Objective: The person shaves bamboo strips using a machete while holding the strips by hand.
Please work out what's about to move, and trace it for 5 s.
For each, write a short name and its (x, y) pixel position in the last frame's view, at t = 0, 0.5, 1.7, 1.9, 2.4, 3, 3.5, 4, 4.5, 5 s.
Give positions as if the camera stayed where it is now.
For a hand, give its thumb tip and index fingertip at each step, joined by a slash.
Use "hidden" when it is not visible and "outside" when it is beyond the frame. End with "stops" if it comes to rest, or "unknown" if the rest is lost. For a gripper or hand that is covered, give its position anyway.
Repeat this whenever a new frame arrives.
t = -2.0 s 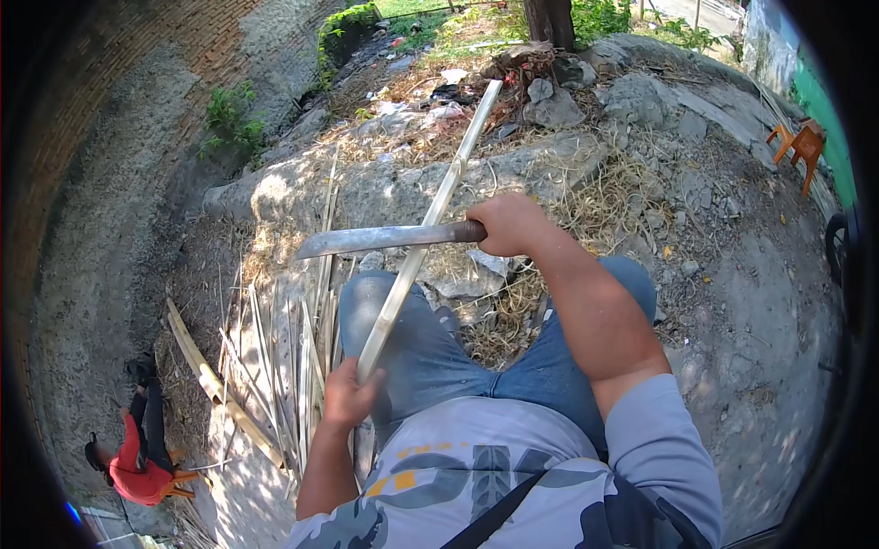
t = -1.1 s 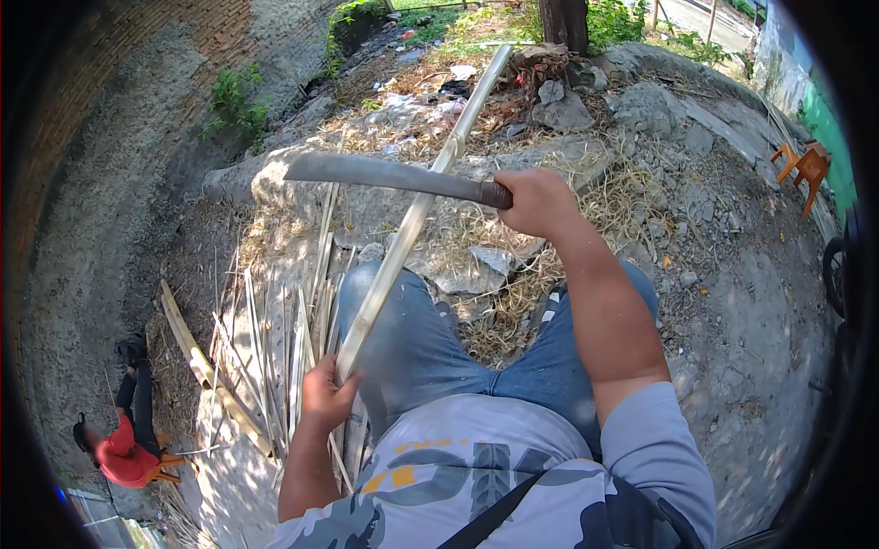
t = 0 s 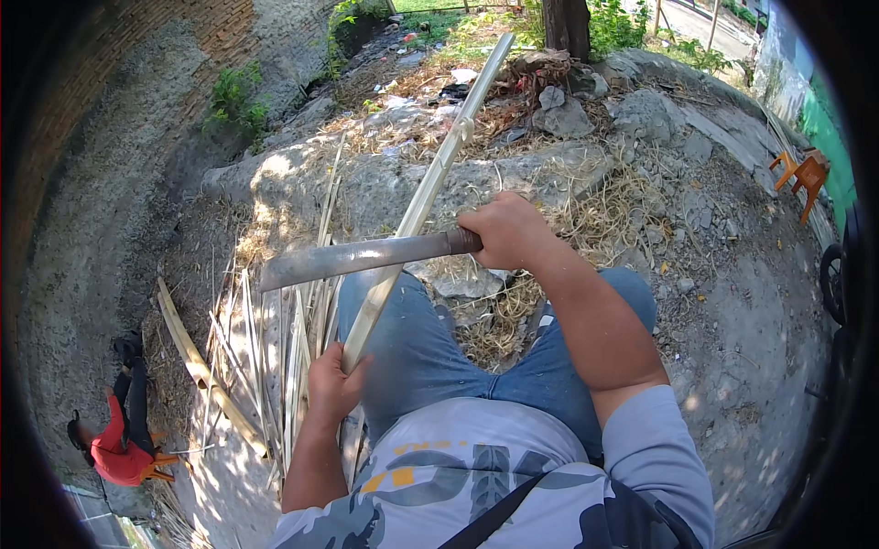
machete: (385, 251) (416, 164) (407, 188) (405, 190) (415, 187) (419, 175) (416, 192) (426, 172) (409, 216) (402, 184)
long pale bamboo strip: (420, 205) (403, 215) (403, 225) (403, 226) (413, 230) (419, 225) (421, 223) (417, 230) (422, 229) (415, 219)
left hand: (370, 357)/(355, 359) (354, 374)/(340, 376) (343, 369)/(329, 374) (349, 371)/(335, 379) (347, 370)/(332, 375) (355, 371)/(343, 374) (355, 364)/(341, 366) (357, 369)/(345, 371) stops
right hand: (479, 244)/(475, 234) (505, 211)/(507, 200) (500, 217)/(499, 204) (496, 223)/(496, 211) (502, 221)/(500, 210) (510, 216)/(509, 201) (504, 216)/(505, 205) (502, 228)/(500, 216) (498, 235)/(495, 223) (490, 228)/(487, 215)

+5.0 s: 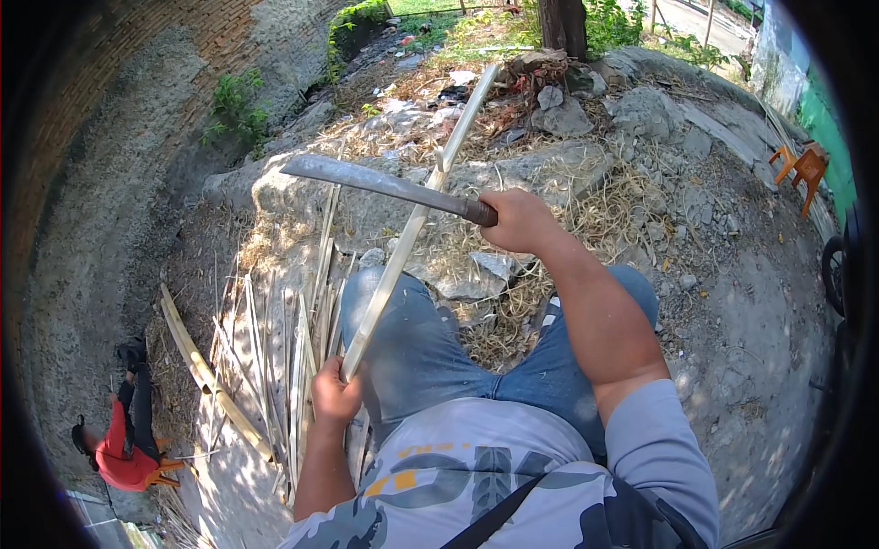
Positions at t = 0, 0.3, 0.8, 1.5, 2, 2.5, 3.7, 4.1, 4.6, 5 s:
machete: (401, 188) (403, 243) (422, 169) (409, 200) (424, 168) (405, 227) (434, 162) (408, 239) (428, 167) (435, 175)
long pale bamboo strip: (415, 222) (424, 224) (416, 228) (417, 221) (421, 223) (425, 227) (433, 231) (440, 226) stops
right hand: (490, 229)/(486, 216) (492, 238)/(488, 226) (509, 211)/(509, 198) (497, 227)/(498, 217) (503, 212)/(503, 202) (496, 228)/(495, 217) (521, 209)/(515, 196) (500, 234)/(495, 224) (516, 209)/(516, 196) (522, 203)/(520, 189)

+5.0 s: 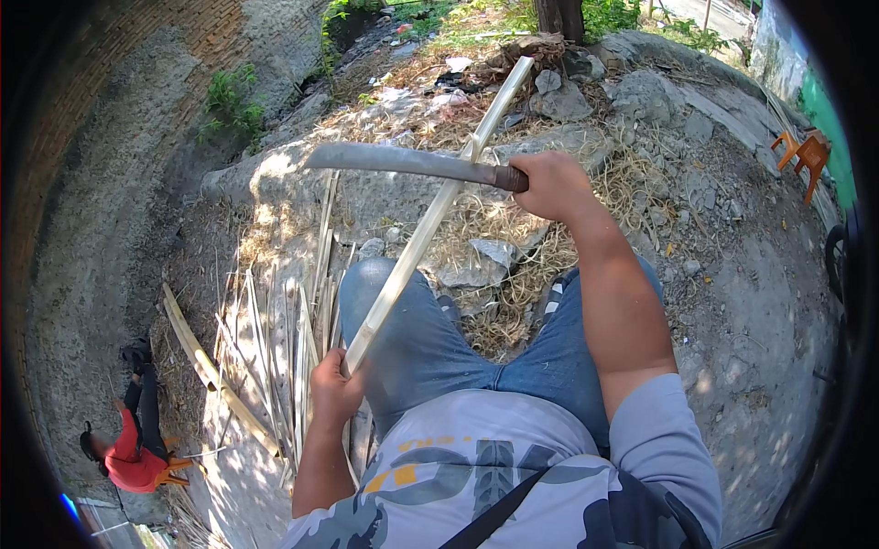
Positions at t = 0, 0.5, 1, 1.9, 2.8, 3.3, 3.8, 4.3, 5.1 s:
machete: (429, 163) (396, 238) (403, 194) (398, 204) (400, 221) (424, 144) (397, 258) (428, 142) (425, 150)
long pale bamboo strip: (435, 215) (426, 197) (419, 220) (420, 210) (413, 209) (408, 220) (418, 210) (412, 224) (390, 227)
left hand: (369, 361)/(354, 361) (365, 349)/(350, 354) (359, 362)/(343, 371) (362, 357)/(347, 366) (361, 355)/(350, 362) (350, 365)/(336, 374) (360, 355)/(349, 362) (337, 368)/(322, 379) (324, 372)/(312, 383)
right hand: (519, 190)/(516, 176) (488, 220)/(485, 209) (498, 207)/(498, 195) (497, 216)/(492, 203) (493, 221)/(492, 214) (508, 190)/(510, 177) (483, 235)/(479, 228) (512, 195)/(510, 185) (514, 198)/(514, 187)

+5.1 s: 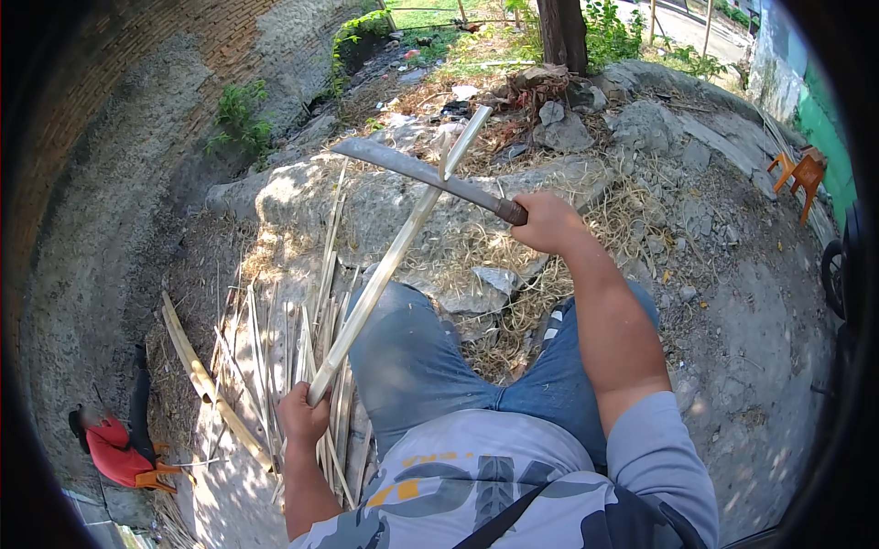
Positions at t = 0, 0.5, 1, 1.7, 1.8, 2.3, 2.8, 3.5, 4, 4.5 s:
machete: (437, 177) (400, 290) (437, 149) (423, 174) (410, 195) (448, 157) (409, 258) (410, 267) (440, 188) (491, 125)
long pale bamboo strip: (398, 250) (412, 238) (395, 240) (380, 259) (387, 252) (372, 259) (399, 255) (408, 260) (402, 255) (411, 272)
left hand: (327, 388)/(314, 398) (347, 376)/(333, 384) (321, 386)/(310, 396) (312, 403)/(300, 415) (323, 400)/(310, 410) (305, 401)/(292, 409) (318, 401)/(304, 410) (323, 400)/(310, 407) (327, 400)/(314, 407) (319, 404)/(302, 412)
right hand: (520, 226)/(521, 216) (487, 269)/(479, 262) (521, 215)/(522, 203) (514, 222)/(512, 211) (507, 230)/(503, 218) (527, 216)/(527, 203) (504, 239)/(500, 228) (497, 253)/(489, 241) (519, 232)/(519, 221) (535, 205)/(538, 197)

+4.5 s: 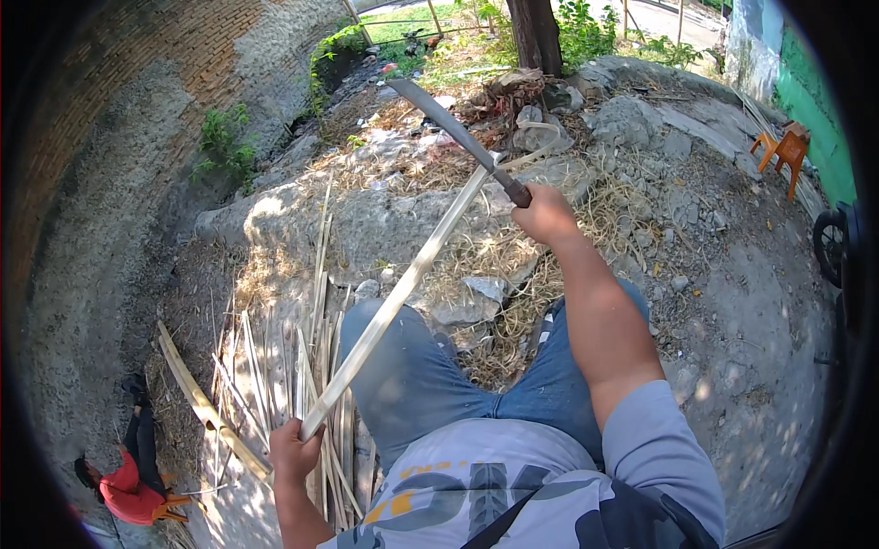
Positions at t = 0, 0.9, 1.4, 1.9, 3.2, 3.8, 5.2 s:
machete: (467, 140) (474, 138) (512, 116) (513, 81) (371, 272) (386, 258) (399, 229)
long pale bamboo strip: (401, 291) (359, 272) (357, 243) (380, 253) (418, 227) (412, 242) (410, 255)
left hand: (321, 427)/(306, 436) (317, 426)/(307, 435) (321, 414)/(316, 422) (351, 402)/(348, 408) (406, 365)/(389, 368) (411, 386)/(393, 387) (404, 391)/(385, 393)
right hand: (516, 215)/(519, 206) (516, 214)/(521, 209) (511, 191)/(521, 190) (524, 177)/(536, 178) (465, 275)/(469, 260) (476, 261)/(475, 248) (484, 255)/(483, 242)

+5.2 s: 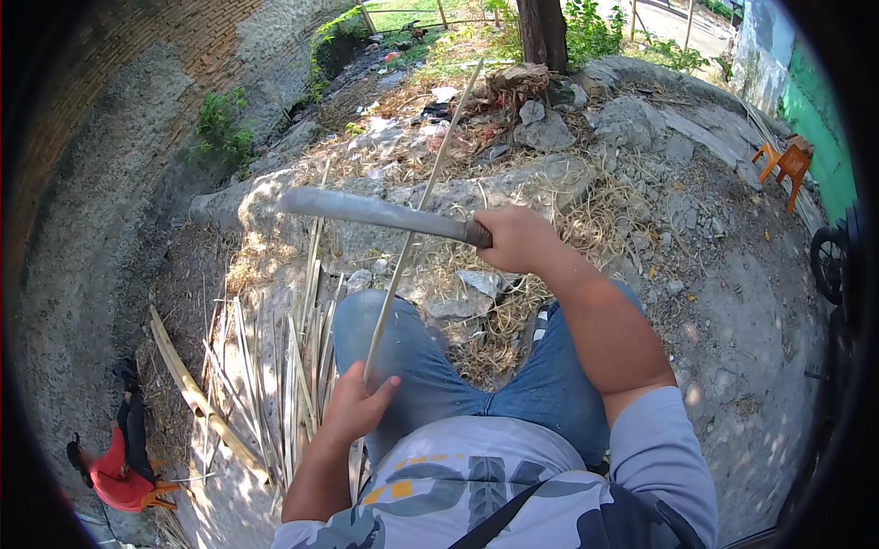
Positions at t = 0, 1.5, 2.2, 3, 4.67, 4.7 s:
machete: (398, 217) (394, 239) (408, 219) (398, 287) (391, 296) (395, 271)
long pale bamboo strip: (408, 244) (408, 251) (411, 258) (421, 271) (412, 269) (413, 268)
left hand: (397, 382)/(376, 384) (372, 385)/(370, 392) (360, 389)/(354, 400) (361, 387)/(355, 391) (360, 398)/(359, 406) (359, 401)/(358, 409)
right hand: (484, 248)/(484, 235) (481, 254)/(483, 241) (496, 243)/(495, 231) (481, 271)/(475, 259) (479, 266)/(476, 254) (483, 259)/(481, 247)

